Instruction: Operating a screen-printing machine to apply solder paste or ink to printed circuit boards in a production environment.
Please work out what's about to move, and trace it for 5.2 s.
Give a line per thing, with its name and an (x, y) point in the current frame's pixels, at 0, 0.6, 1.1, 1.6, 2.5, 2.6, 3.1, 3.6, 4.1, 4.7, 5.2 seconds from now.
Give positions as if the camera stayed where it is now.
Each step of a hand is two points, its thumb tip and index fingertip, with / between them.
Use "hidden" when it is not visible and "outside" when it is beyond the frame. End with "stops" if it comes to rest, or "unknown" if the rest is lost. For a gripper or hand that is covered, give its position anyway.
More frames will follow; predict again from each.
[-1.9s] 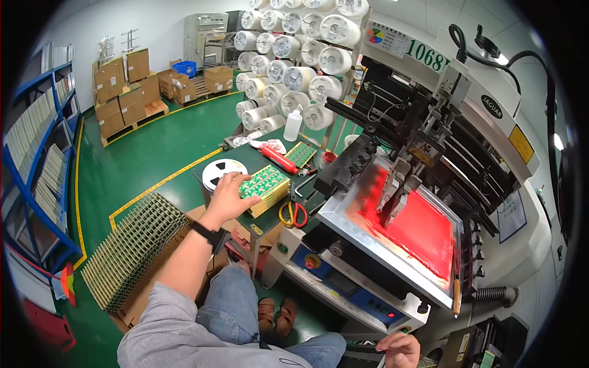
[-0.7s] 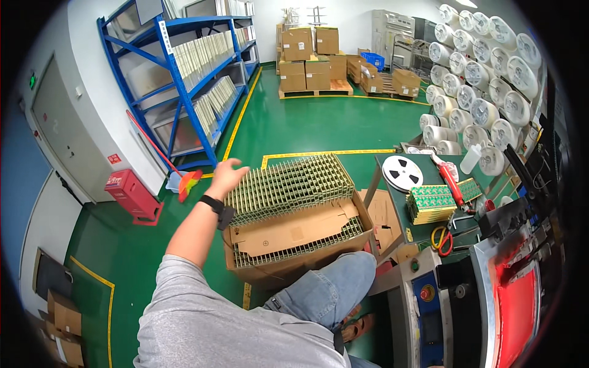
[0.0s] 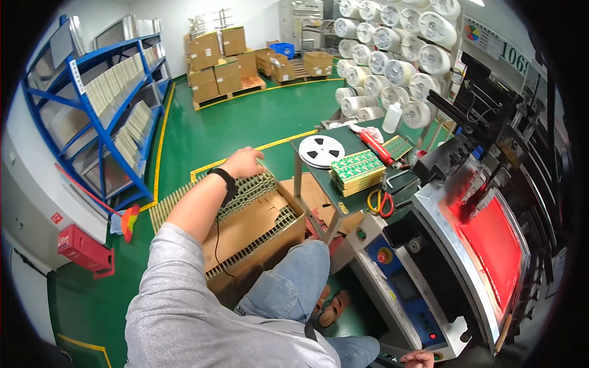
bunch of green circuit boards: (260, 174) (266, 182) (265, 180) (268, 186) (269, 182) (268, 178) (268, 174) (316, 201) (357, 273) (367, 283) (362, 284)
left hand: (263, 172)/(260, 158) (265, 186)/(272, 176) (264, 182)/(271, 172) (267, 184)/(277, 182) (267, 176)/(273, 177) (266, 172)/(273, 173) (267, 167)/(274, 168) (308, 192)/(319, 193) (333, 291)/(349, 299) (367, 284)/(371, 255) (361, 288)/(364, 257)
right hand: (421, 365)/(418, 355) (415, 351)/(411, 342) (410, 339)/(406, 332) (402, 328)/(397, 323) (397, 325)/(394, 321) (397, 325)/(394, 321) (391, 319)/(388, 315) (385, 303)/(376, 297) (369, 272)/(364, 258) (376, 284)/(381, 269) (367, 284)/(370, 271)

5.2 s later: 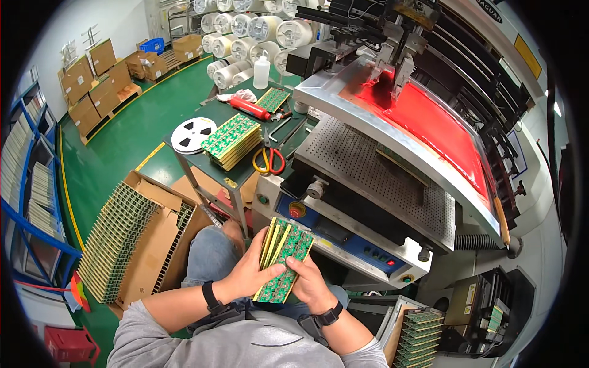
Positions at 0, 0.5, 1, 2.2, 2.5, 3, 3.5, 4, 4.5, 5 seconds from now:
bunch of green circuit boards: (283, 260) (260, 290) (243, 267) (220, 240) (222, 239) (212, 219) (223, 113) (230, 121) (234, 124) (239, 122)
left hand: (282, 267)/(269, 228) (261, 250)/(270, 238) (219, 256)/(222, 231) (213, 258)/(194, 213) (217, 256)/(203, 219) (197, 218)/(204, 202) (205, 114)/(208, 117) (210, 115)/(212, 120) (208, 118)/(202, 132) (223, 143)/(207, 127)
right hand: (289, 258)/(286, 240) (260, 280)/(251, 261) (280, 279)/(264, 261) (244, 266)/(262, 223) (246, 262)/(259, 228) (263, 243)/(263, 223) (321, 277)/(314, 269) (329, 286)/(323, 280) (330, 288)/(324, 283) (352, 287)/(351, 277)

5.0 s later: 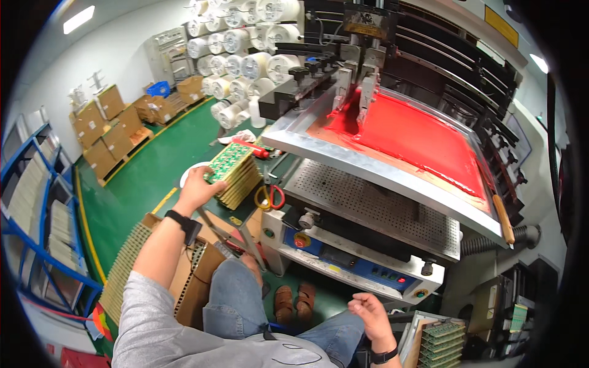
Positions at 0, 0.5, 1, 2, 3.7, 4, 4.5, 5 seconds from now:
green circuit board panel: (228, 162) (228, 163) (218, 158) (273, 196) hidden hidden hidden hidden
green circuit board panel: hidden (423, 215) hidden hidden (418, 264) stops
left hand: (224, 184)/(209, 171) (219, 184)/(208, 165) (207, 185)/(193, 167) (238, 227)/(237, 196) (346, 125)/(348, 115) (318, 148)/(322, 138) (336, 143)/(340, 134) (332, 157)/(334, 148)
right hand: (356, 306)/(355, 297) (425, 216)/(433, 206) (425, 193)/(428, 184) (491, 228)/(490, 223) (406, 223)/(424, 199) stops

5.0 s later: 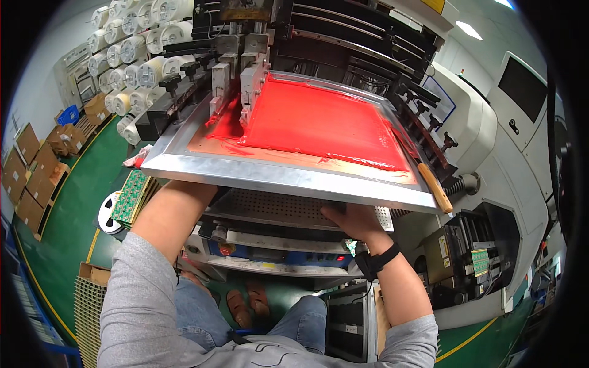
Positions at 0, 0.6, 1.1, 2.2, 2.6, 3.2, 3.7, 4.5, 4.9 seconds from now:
green circuit board panel: (351, 246) (351, 246) (351, 246) (371, 238) (413, 227) (498, 221) (495, 217) (501, 253) (502, 254)
left hand: (233, 158)/(234, 146) (253, 294)/(264, 276) (268, 301)/(275, 288) (266, 301)/(275, 284) (267, 300)/(275, 284) (252, 299)/(258, 285) stops
right hand: (327, 211)/(341, 182) (389, 265)/(391, 256) (366, 267)/(366, 263) (374, 247)/(369, 248) (398, 253)/(393, 254) (466, 268)/(464, 264) (480, 252)/(477, 251) (492, 273)/(490, 275) (495, 270)/(492, 271)

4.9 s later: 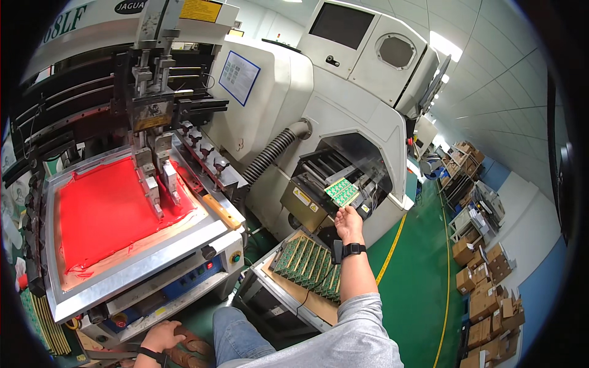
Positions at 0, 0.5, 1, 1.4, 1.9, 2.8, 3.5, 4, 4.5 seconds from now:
left hand: (184, 338)/(179, 324) (185, 335)/(180, 320) (190, 333)/(185, 318) (155, 352)/(144, 332) outside outside outside unknown
right hand: (347, 205)/(344, 207) (351, 204)/(347, 202) (281, 261)/(277, 261) (241, 311)/(232, 305) (248, 337)/(238, 331) (282, 335)/(273, 329) (273, 333)/(265, 328) (222, 340)/(215, 335) (225, 342)/(219, 336)

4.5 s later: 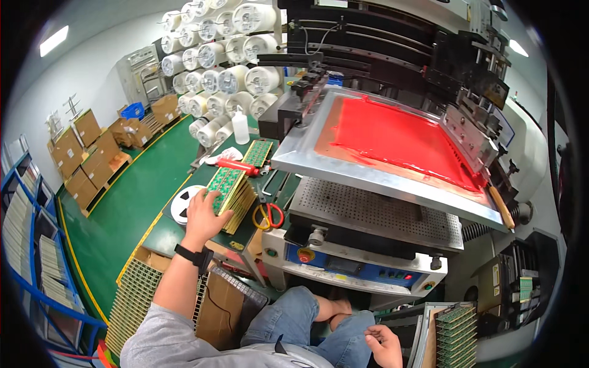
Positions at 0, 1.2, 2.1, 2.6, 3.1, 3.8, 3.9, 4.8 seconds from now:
green circuit board panel: (224, 188) (237, 244) (379, 342) (384, 345) (393, 344) (392, 345) (393, 346) (387, 339)
left hand: (229, 212)/(216, 194) (233, 281)/(226, 259) (333, 364)/(359, 346) (334, 365)/(363, 349) (342, 359)/(370, 341) (340, 360)/(366, 341) (341, 360)/(368, 343) (336, 355)/(364, 337)
right hand: (368, 338)/(369, 330) (376, 336)/(377, 328) (392, 364)/(397, 339) (396, 367)/(402, 344) (400, 367)/(409, 343) outside/(407, 345) outside/(407, 345) (396, 362)/(404, 338)

